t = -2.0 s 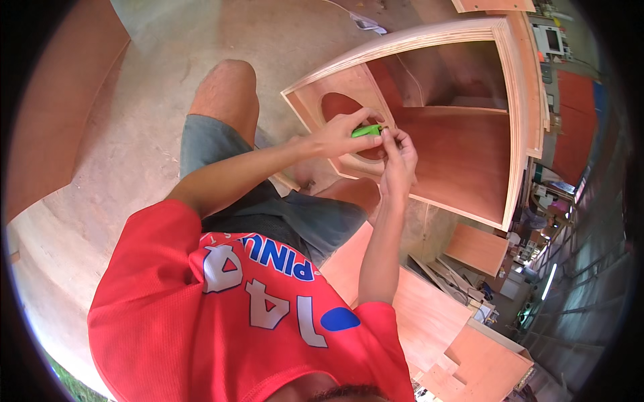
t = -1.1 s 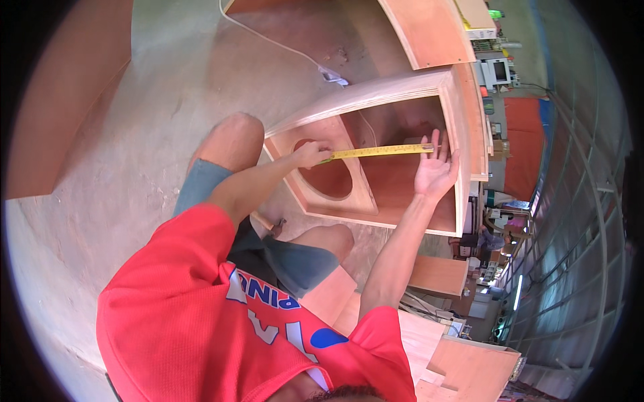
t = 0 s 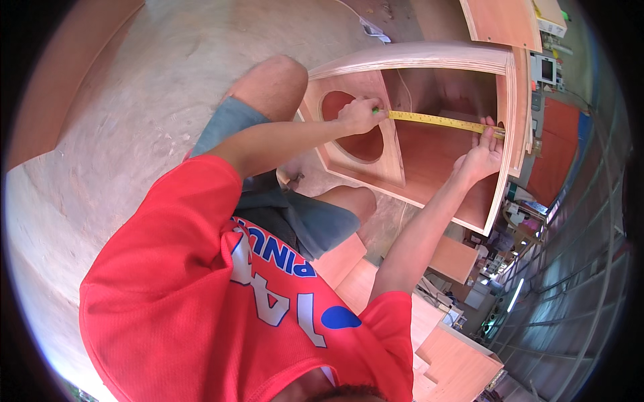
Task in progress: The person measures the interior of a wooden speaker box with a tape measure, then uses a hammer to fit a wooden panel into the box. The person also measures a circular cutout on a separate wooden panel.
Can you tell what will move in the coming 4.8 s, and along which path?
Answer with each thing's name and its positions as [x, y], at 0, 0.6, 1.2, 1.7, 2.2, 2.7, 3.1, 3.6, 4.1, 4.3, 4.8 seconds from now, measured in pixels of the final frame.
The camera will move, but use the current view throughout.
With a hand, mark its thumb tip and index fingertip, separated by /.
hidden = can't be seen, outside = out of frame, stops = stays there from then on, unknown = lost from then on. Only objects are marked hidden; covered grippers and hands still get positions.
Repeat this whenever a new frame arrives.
green tape measure with yellow blade: [376, 112] [369, 112] [368, 117] [368, 118] [367, 119] [369, 118] [370, 119] [370, 120] [352, 118] [321, 85] [330, 40]
left hand: [385, 114]/[378, 109] [382, 117]/[371, 111] [380, 120]/[368, 114] [379, 120]/[366, 116] [379, 120]/[365, 115] [380, 120]/[366, 115] [382, 122]/[368, 117] [382, 122]/[368, 116] [357, 129]/[348, 118] [321, 94]/[325, 84] [336, 47]/[338, 38]
right hand: [490, 127]/[497, 122] [489, 128]/[497, 124] [490, 131]/[491, 127] [480, 134]/[487, 126] [476, 132]/[484, 124] [480, 130]/[486, 123] [482, 131]/[489, 125] [478, 130]/[482, 126] [459, 158]/[460, 154] [429, 173]/[429, 170] [398, 162]/[400, 162]

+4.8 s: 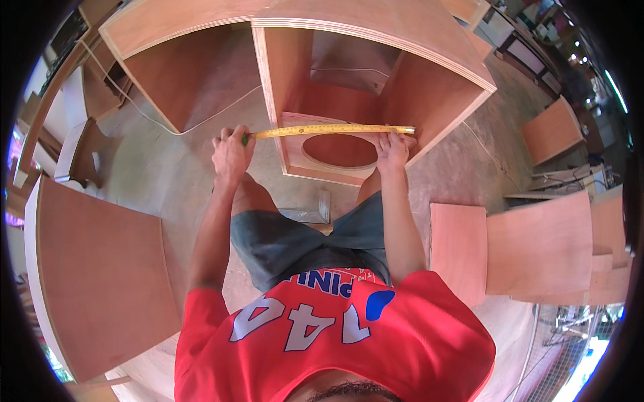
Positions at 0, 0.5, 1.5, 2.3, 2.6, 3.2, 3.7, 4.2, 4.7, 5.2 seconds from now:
green tape measure with yellow blade: [245, 139] [249, 137] [255, 137] [256, 133] [255, 130] [245, 140] stops
left hand: [251, 138]/[246, 132] [259, 132]/[250, 130] [272, 134]/[258, 135] [274, 130]/[257, 131] [270, 133]/[257, 129] [263, 137]/[250, 135] stops

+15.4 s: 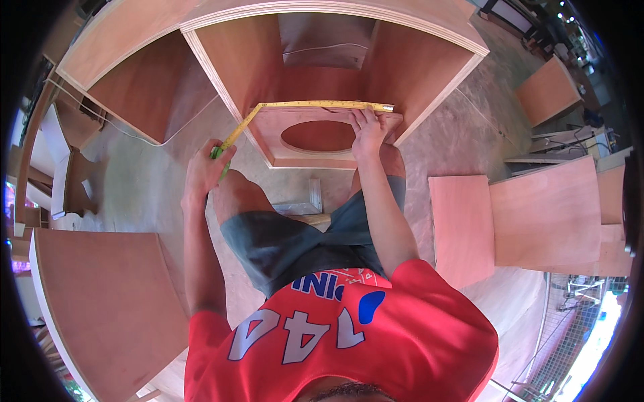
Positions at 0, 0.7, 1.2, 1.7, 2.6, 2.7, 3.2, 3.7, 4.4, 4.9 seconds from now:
green tape measure with yellow blade: [218, 155] [211, 173] [226, 202] [176, 223] [127, 139] [101, 83] [104, 8] [110, 1] stops
left hand: [234, 147]/[223, 147] [224, 171]/[219, 166] [229, 196]/[218, 169] [168, 202]/[168, 200] [122, 136]/[127, 124] [100, 75]/[94, 70] [114, 2]/[98, 19] [187, 2]/outside outside outside
right hand: [368, 106]/[371, 108] [376, 108]/[376, 108] [276, 144]/[274, 141] [84, 208]/[85, 180] outside outside [407, 12]/[416, 0] [398, 22]/[406, 2] [384, 21]/[396, 6] [379, 20]/[392, 11]

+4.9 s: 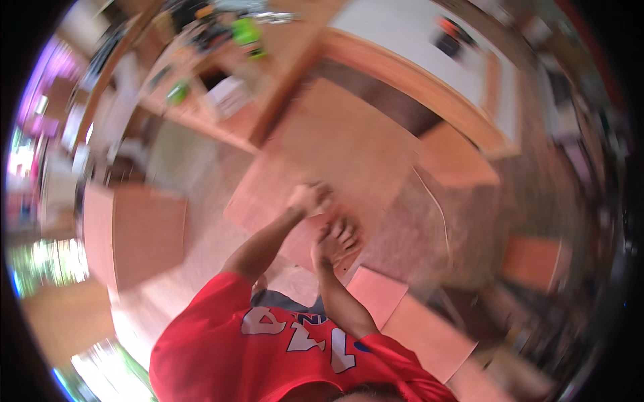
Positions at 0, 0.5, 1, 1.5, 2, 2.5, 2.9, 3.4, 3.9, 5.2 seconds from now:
left hand: [330, 198]/[328, 191] [285, 266]/[282, 261] [226, 326]/[226, 327] [205, 309]/[207, 309] [208, 297]/[213, 298] [155, 244]/[158, 245] [122, 212]/[113, 210] [126, 210]/[115, 208] [120, 203]/[110, 199] [246, 208]/[249, 214]
right hand: [326, 224]/[345, 216] [340, 216]/[355, 207] [342, 226]/[361, 209] [341, 231]/[361, 218] [300, 185]/[315, 174] [284, 210]/[299, 211] [255, 244]/[271, 246] [226, 271]/[233, 274] [247, 278]/[255, 280] [319, 290]/[318, 283]

